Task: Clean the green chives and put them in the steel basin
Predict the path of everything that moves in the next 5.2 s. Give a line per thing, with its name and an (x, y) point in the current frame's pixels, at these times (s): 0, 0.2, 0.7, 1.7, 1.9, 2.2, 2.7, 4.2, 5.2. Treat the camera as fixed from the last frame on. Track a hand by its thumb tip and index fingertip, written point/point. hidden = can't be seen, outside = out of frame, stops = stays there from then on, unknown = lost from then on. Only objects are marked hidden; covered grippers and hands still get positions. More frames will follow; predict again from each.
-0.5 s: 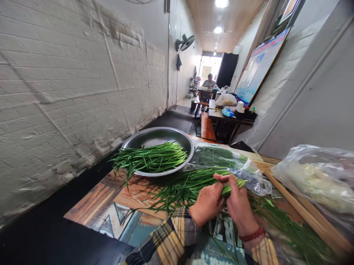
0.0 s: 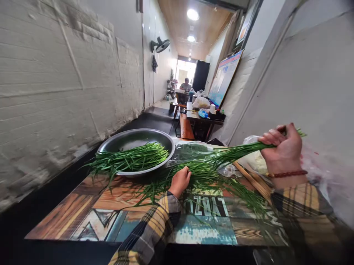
large bunch of green chives: (249, 149) (260, 149) (226, 167) (231, 187) (221, 189) (183, 175) (171, 175) (155, 173) (159, 176)
left hand: (190, 173)/(190, 175) (187, 169)/(188, 169) (200, 173)/(201, 168) (251, 196)/(247, 193) (234, 176)/(231, 181) (185, 151)/(186, 158) (166, 152)/(169, 157) (144, 153)/(148, 157) (146, 154)/(149, 159)
right hand: (286, 124)/(283, 133) (298, 119)/(298, 129) (257, 119)/(249, 134) (238, 137)/(227, 153) (230, 145)/(218, 149) (220, 170)/(211, 171) (195, 199)/(192, 199) (209, 188)/(201, 185) (207, 189)/(200, 184)

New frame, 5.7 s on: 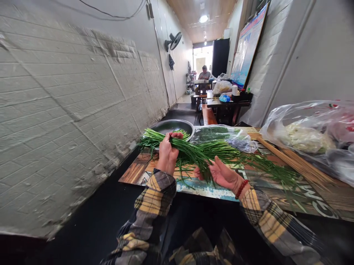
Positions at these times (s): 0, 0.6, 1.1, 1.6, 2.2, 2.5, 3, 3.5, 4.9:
large bunch of green chives: (180, 146) (179, 152) (174, 153) (177, 151) (181, 152) (185, 153) (178, 151) (181, 151) (176, 153)
left hand: (169, 132)/(171, 133) (171, 137)/(173, 138) (165, 138)/(166, 140) (169, 137)/(171, 139) (173, 136)/(175, 138) (177, 137)/(179, 139) (170, 136)/(171, 139) (174, 138)/(174, 140) (167, 138)/(169, 140)
right hand: (210, 156)/(198, 168) (213, 169)/(205, 166) (231, 157)/(226, 152) (210, 154)/(204, 155) (205, 166)/(203, 168) (208, 166)/(207, 166) (226, 158)/(226, 159) (207, 166)/(207, 166) (203, 170)/(197, 178)

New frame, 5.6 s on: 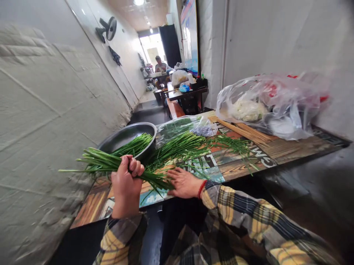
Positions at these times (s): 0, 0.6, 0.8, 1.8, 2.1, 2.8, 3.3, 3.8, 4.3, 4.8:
large bunch of green chives: (126, 168) (120, 173) (113, 163) hidden hidden hidden hidden hidden hidden hidden
left hand: (130, 154)/(134, 159) (132, 161)/(131, 165) (127, 154)/(126, 160) (175, 145)/(177, 139) (181, 146)/(178, 140) (187, 152)/(186, 150) (185, 152)/(183, 148) (180, 145)/(182, 146) (180, 145)/(182, 143) (184, 146)/(187, 149)
right hand: (167, 196)/(165, 181) (193, 159)/(190, 159) (178, 173)/(178, 174) (175, 159)/(177, 163) (199, 128)/(197, 134) (197, 134)/(196, 137) (195, 137)/(193, 137) (191, 146)/(188, 146) (191, 141)/(190, 143) (190, 142)/(188, 144)

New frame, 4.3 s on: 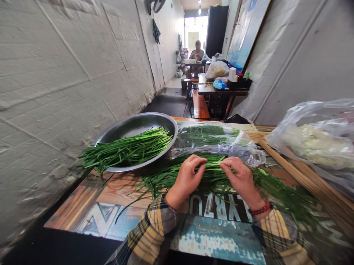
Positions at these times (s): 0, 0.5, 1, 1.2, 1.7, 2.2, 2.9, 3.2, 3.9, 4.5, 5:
small bunch of green chives: (199, 166) (202, 170) (192, 168) (193, 162) (196, 167) (198, 171) (203, 172) (191, 157) (191, 163) (191, 162) (196, 165)
left hand: (205, 166)/(208, 163) (210, 170)/(211, 175) (204, 165)/(205, 171) (198, 161)/(202, 160) (205, 163)/(207, 166) (210, 170)/(205, 176) (213, 169)/(209, 179) (198, 156)/(198, 162) (200, 159)/(200, 166) (202, 161)/(199, 168) (205, 164)/(205, 168)
right hand: (221, 166)/(219, 167) (221, 168)/(216, 170) (244, 155)/(239, 160) (228, 164)/(229, 168) (224, 166)/(223, 169) (234, 158)/(231, 163) (228, 162)/(224, 169) (230, 163)/(229, 167) (217, 169)/(216, 171) (224, 163)/(222, 166) (220, 167)/(218, 170)

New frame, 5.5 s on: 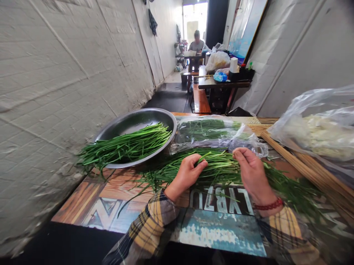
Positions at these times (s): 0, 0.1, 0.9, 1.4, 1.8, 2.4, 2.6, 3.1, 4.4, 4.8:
small bunch of green chives: (196, 163) (197, 162) (199, 162) (201, 165) (203, 165) (203, 166) (201, 165) (193, 153) (201, 164) (202, 163)
left hand: (206, 161)/(200, 170) (205, 159)/(200, 168) (209, 162)/(209, 165) (212, 167)/(208, 174) (213, 168)/(210, 176) (212, 169)/(207, 175) (209, 166)/(203, 172) (198, 155)/(200, 161) (210, 166)/(206, 172) (211, 166)/(206, 172)
right hand: (234, 153)/(231, 155) (238, 152)/(235, 154) (227, 160)/(226, 164) (225, 159)/(219, 159) (216, 164)/(217, 168) (221, 165)/(218, 162) (233, 153)/(231, 158) (227, 163)/(228, 165) (226, 163)/(220, 159) (220, 163)/(219, 165)

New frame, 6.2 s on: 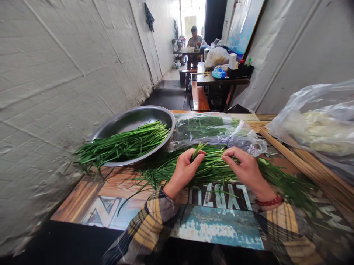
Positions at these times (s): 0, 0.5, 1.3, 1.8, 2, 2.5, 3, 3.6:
small bunch of green chives: (194, 155) (202, 162) (190, 154) (190, 154) (191, 155) (202, 163) stops
left hand: (204, 155)/(206, 156) (210, 163)/(204, 172) (199, 151)/(199, 157) (199, 151)/(200, 157) (200, 152)/(203, 157) (212, 166)/(207, 172) (212, 165)/(205, 172) (208, 164)/(204, 170)
right hand: (224, 157)/(224, 160) (227, 154)/(226, 161) (227, 159)/(227, 163) (226, 160)/(225, 163) (226, 158)/(223, 162) (213, 166)/(213, 151) (216, 163)/(219, 141) (241, 153)/(238, 150)

